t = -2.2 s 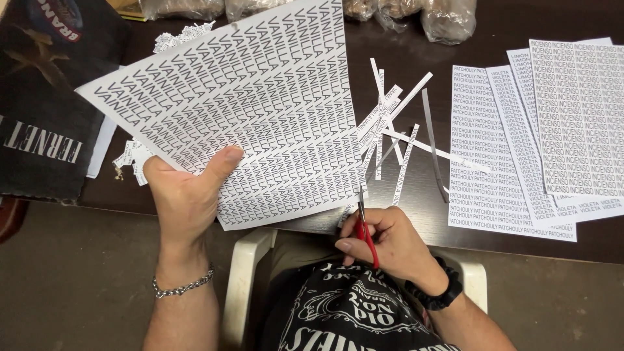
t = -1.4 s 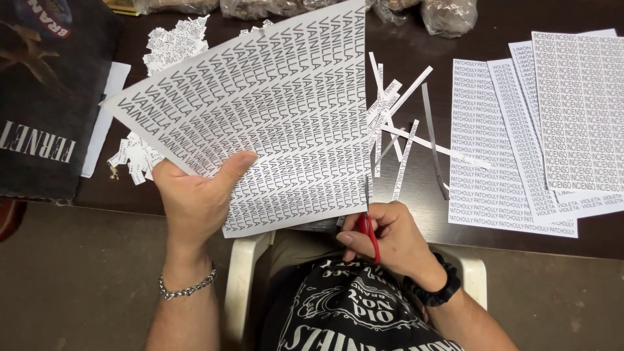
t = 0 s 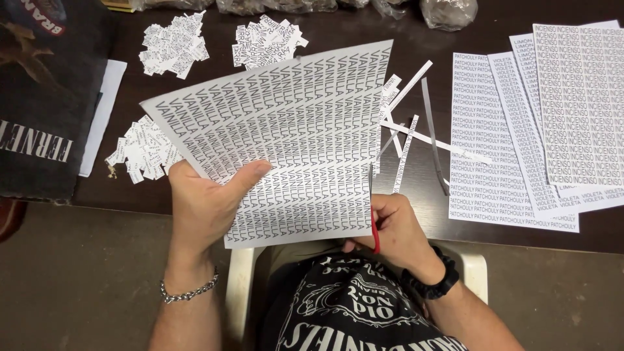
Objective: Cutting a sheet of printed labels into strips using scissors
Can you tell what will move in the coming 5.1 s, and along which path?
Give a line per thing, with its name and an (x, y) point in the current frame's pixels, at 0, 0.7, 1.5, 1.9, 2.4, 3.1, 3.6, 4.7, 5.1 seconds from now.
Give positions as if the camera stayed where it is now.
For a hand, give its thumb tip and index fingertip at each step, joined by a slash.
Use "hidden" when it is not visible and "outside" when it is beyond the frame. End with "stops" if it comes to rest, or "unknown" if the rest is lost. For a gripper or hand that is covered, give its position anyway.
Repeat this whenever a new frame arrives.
left hand: (267, 162)/(254, 146) (269, 171)/(257, 157) (270, 188)/(261, 179) (277, 189)/(269, 184) (292, 184)/(283, 171) (291, 199)/(284, 185) (286, 210)/(280, 198) (282, 162)/(254, 170) (232, 130)/(166, 168)
right hand: (339, 230)/(341, 224) (338, 227)/(341, 212) (344, 218)/(347, 208) (341, 215)/(346, 206) (342, 206)/(351, 199) (349, 200)/(357, 189) (347, 199)/(357, 187) (392, 151)/(393, 158) (337, 257)/(340, 249)

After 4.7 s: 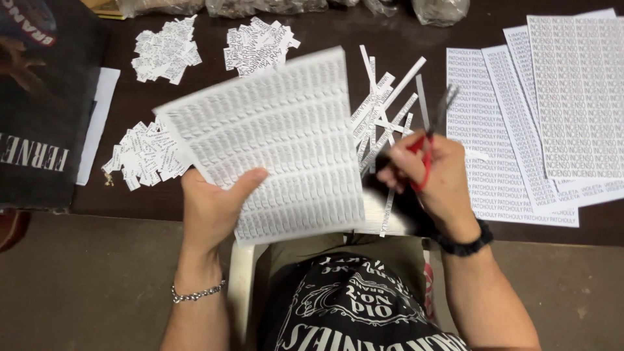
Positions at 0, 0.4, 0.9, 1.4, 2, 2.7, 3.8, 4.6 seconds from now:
left hand: (276, 164)/(249, 173) (225, 134)/(160, 174) (233, 147)/(174, 181) (237, 148)/(177, 177) (250, 155)/(192, 196) (263, 162)/(211, 201) (281, 175)/(226, 206) (286, 182)/(227, 212)
right hand: (388, 150)/(389, 156) (335, 257)/(339, 249) (328, 241)/(334, 236) (329, 239)/(338, 242) (332, 234)/(338, 239) (336, 230)/(340, 231) (340, 226)/(343, 216) (343, 216)/(376, 224)

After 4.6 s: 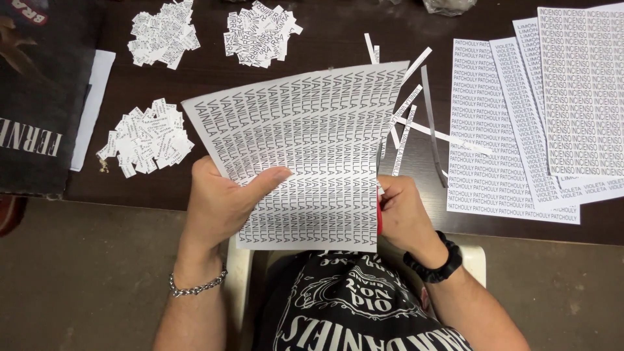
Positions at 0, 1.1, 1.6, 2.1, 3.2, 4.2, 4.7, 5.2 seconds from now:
left hand: (284, 173)/(222, 203) (296, 191)/(286, 180) (296, 194)/(287, 184) (295, 196)/(286, 188) (281, 163)/(267, 160) (252, 137)/(223, 149) (251, 140)/(238, 127) (254, 139)/(190, 176)
right hand: (341, 209)/(374, 218) (345, 199)/(355, 194) (342, 195)/(350, 179) (352, 197)/(357, 181) (393, 137)/(397, 140) (334, 248)/(335, 235) (333, 246)/(336, 237) (332, 239)/(346, 247)

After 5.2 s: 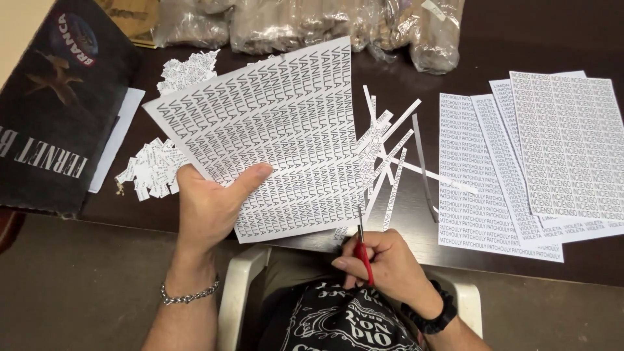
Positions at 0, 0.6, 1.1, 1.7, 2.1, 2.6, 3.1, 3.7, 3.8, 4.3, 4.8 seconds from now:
left hand: (267, 167)/(208, 196) (283, 180)/(233, 204) (292, 183)/(271, 148) (299, 190)/(275, 144) (292, 198)/(239, 225) (297, 204)/(237, 226) (299, 205)/(238, 219) (302, 213)/(242, 221) (306, 215)/(247, 222) (308, 217)/(258, 219) (313, 221)/(269, 217)
right hand: (333, 264)/(345, 272) (340, 259)/(343, 263) (340, 257)/(343, 262) (343, 255)/(345, 257) (340, 259)/(332, 245) (343, 261)/(338, 251) (341, 259)/(336, 244) (342, 254)/(344, 243) (347, 251)/(350, 242) (340, 249)/(346, 240) (346, 240)/(349, 231)

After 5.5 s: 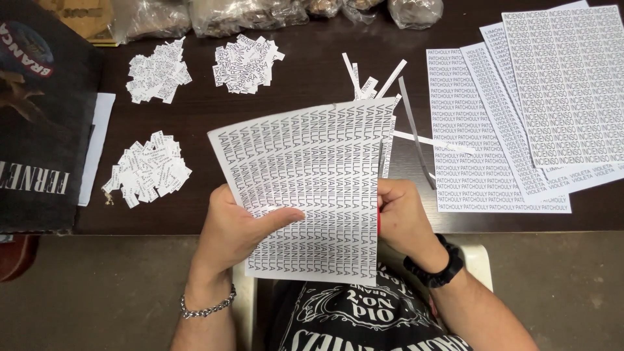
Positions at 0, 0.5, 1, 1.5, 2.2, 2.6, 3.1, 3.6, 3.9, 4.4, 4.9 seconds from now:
left hand: (303, 212)/(268, 204) (305, 214)/(278, 202) (308, 217)/(290, 197) (309, 205)/(289, 189) (236, 148)/(164, 185) (246, 157)/(179, 182) (244, 160)/(176, 189) (247, 160)/(189, 177) (247, 159)/(196, 168) (251, 164)/(211, 159) (260, 166)/(232, 147)
right hand: (344, 214)/(351, 202) (349, 203)/(354, 194) (339, 192)/(346, 178) (342, 163)/(352, 163) (330, 264)/(331, 253) (325, 252)/(328, 245) (325, 254)/(326, 241) (326, 251)/(327, 243) (325, 249)/(331, 245) (326, 246)/(332, 248) (327, 241)/(333, 243)

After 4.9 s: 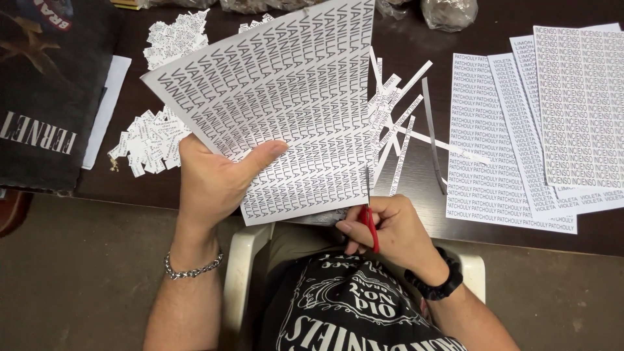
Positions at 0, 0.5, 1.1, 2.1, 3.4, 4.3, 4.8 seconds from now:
left hand: (284, 144)/(259, 122) (287, 150)/(272, 120) (292, 157)/(278, 131) (299, 170)/(288, 150) (308, 193)/(300, 177) (314, 205)/(305, 194) (316, 210)/(306, 200)
right hand: (338, 230)/(343, 234) (341, 228)/(345, 230) (340, 225)/(340, 222) (343, 225)/(343, 215) (347, 214)/(355, 206) (353, 200)/(362, 190) (357, 203)/(366, 189)

